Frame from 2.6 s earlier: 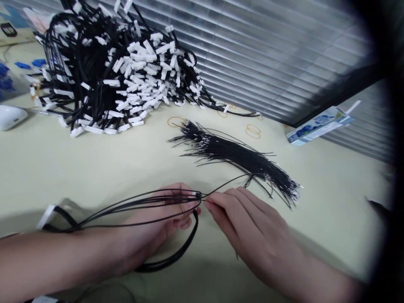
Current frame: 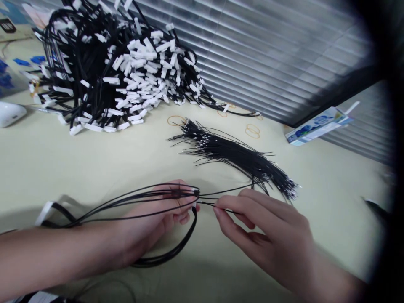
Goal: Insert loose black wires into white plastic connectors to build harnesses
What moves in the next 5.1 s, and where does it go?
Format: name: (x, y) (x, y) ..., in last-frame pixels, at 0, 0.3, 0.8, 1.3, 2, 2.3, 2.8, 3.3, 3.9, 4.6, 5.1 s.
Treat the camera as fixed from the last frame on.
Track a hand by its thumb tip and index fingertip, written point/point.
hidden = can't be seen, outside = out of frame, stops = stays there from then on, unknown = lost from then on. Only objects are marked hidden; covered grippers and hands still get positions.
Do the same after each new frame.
left hand: (199, 197)/(192, 187) (200, 200)/(194, 191) (202, 201)/(193, 194) (195, 204)/(190, 193) (199, 198)/(193, 196) (196, 195)/(193, 190) (193, 195)/(193, 193) (198, 196)/(194, 191) (199, 204)/(198, 197) (199, 198)/(195, 189) (196, 198)/(192, 187)
right hand: (222, 210)/(220, 215) (220, 212)/(218, 217) (216, 214)/(217, 220) (209, 207)/(213, 222) (205, 206)/(207, 214) (208, 205)/(205, 204) (211, 206)/(204, 200) (215, 207)/(203, 195) (210, 209)/(202, 203) (233, 239)/(207, 219) (219, 211)/(208, 202)

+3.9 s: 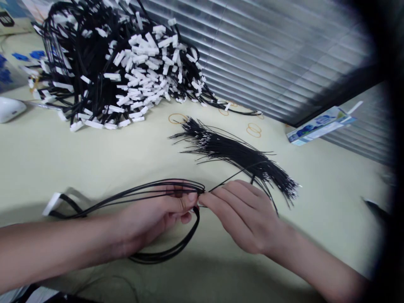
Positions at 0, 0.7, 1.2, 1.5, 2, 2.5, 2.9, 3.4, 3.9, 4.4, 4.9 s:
black wire harness with white connectors: (155, 188) (153, 185) (154, 188) (153, 188) (154, 191) (153, 189) (154, 190) (153, 192) (155, 200) (151, 185) (151, 185)
left hand: (201, 201)/(200, 195) (201, 195)/(196, 187) (198, 195)/(194, 184) (198, 195)/(195, 184) (196, 195)/(196, 188) (198, 194)/(195, 187) (197, 195)/(194, 186) (202, 195)/(195, 192) (200, 197)/(195, 196) (194, 191)/(189, 181) (195, 191)/(190, 182)
right hand: (212, 207)/(204, 200) (234, 237)/(209, 217) (221, 209)/(210, 200) (214, 211)/(208, 207) (211, 210)/(209, 202) (215, 209)/(209, 197) (220, 214)/(210, 201) (215, 212)/(207, 201) (208, 212)/(202, 201) (280, 224)/(250, 220) (252, 220)/(228, 219)

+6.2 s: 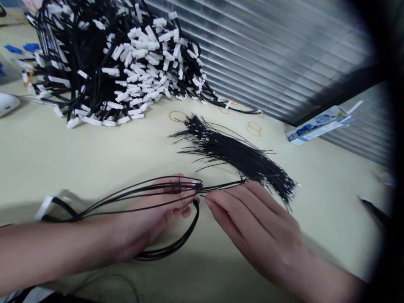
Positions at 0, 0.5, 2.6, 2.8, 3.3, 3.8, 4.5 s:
black wire harness with white connectors: (151, 188) (155, 200) (147, 189) (146, 182) (147, 181) (148, 186) (150, 209)
thin black wire with metal terminals: hidden hidden (280, 236) (259, 191) (248, 190) (246, 194) (247, 206)
left hand: (195, 192)/(192, 182) (201, 196)/(196, 195) (195, 190)/(187, 179) (194, 185)/(190, 179) (196, 190)/(192, 183) (194, 190)/(190, 182) (203, 195)/(192, 196)
right hand: (216, 210)/(214, 207) (213, 212)/(207, 203) outside (203, 209)/(201, 208) (204, 196)/(196, 196) (202, 198)/(200, 197) (205, 206)/(196, 207)

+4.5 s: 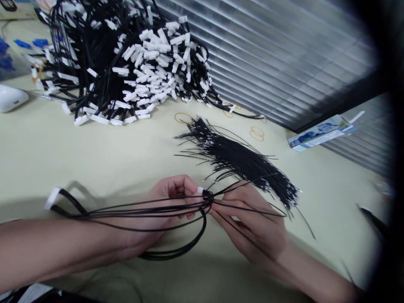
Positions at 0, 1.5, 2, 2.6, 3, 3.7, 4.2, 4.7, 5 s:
black wire harness with white connectors: (158, 210) (155, 182) (155, 189) (156, 193) (158, 199) (153, 179) (153, 178) (154, 187) (154, 188)
left hand: (212, 198)/(200, 199) (200, 186)/(195, 180) (198, 188)/(197, 183) (201, 191)/(195, 188) (203, 190)/(197, 188) (197, 182)/(191, 175) (197, 181)/(191, 176) (199, 185)/(193, 177) (200, 186)/(193, 178)
right hand: (212, 209)/(203, 209) (223, 209)/(218, 215) (217, 207)/(215, 215) (212, 206)/(214, 211) (211, 204)/(206, 208) (248, 209)/(230, 208) (232, 207)/(227, 211) (224, 205)/(221, 207) (218, 205)/(217, 207)

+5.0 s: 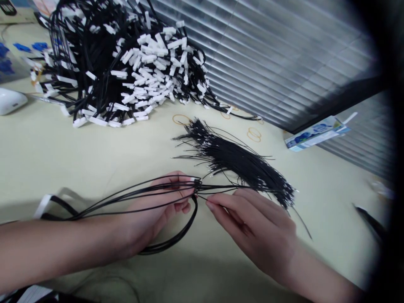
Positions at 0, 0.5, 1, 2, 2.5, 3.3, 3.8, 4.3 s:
black wire harness with white connectors: (151, 189) (152, 195) (149, 186) (272, 263) (238, 222) hidden hidden (180, 190)
left hand: (196, 187)/(190, 178) (197, 189)/(194, 184) (190, 178)/(187, 175) (237, 271)/(287, 281) (225, 226)/(266, 203) unknown
right hand: (214, 205)/(213, 207) (210, 207)/(209, 206) (220, 226)/(211, 217) (252, 256)/(257, 259) (295, 257)/(256, 263) (216, 198)/(238, 143) (231, 160)/(223, 142) outside/(165, 302)

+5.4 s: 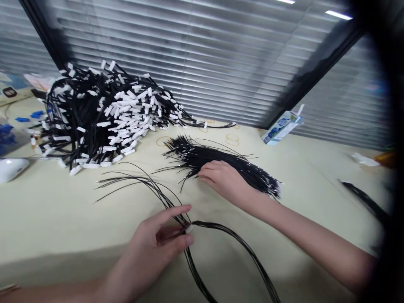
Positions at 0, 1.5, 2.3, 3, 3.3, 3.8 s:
black wire harness with white connectors: (189, 231) (188, 225) (188, 226) (197, 246) (197, 242) (192, 241)
thin black wire with metal terminals: hidden (280, 159) (213, 185) (244, 149) (247, 157) (282, 183)
left hand: (192, 233)/(190, 209) (177, 221)/(185, 195) (180, 218)/(182, 193) (189, 256)/(191, 232) (192, 255)/(189, 232) (181, 252)/(180, 233)
right hand: (203, 177)/(200, 179) (292, 111)/(273, 112) (214, 213)/(200, 232) (227, 216)/(216, 244) (214, 216)/(198, 226) (203, 238)/(204, 231)

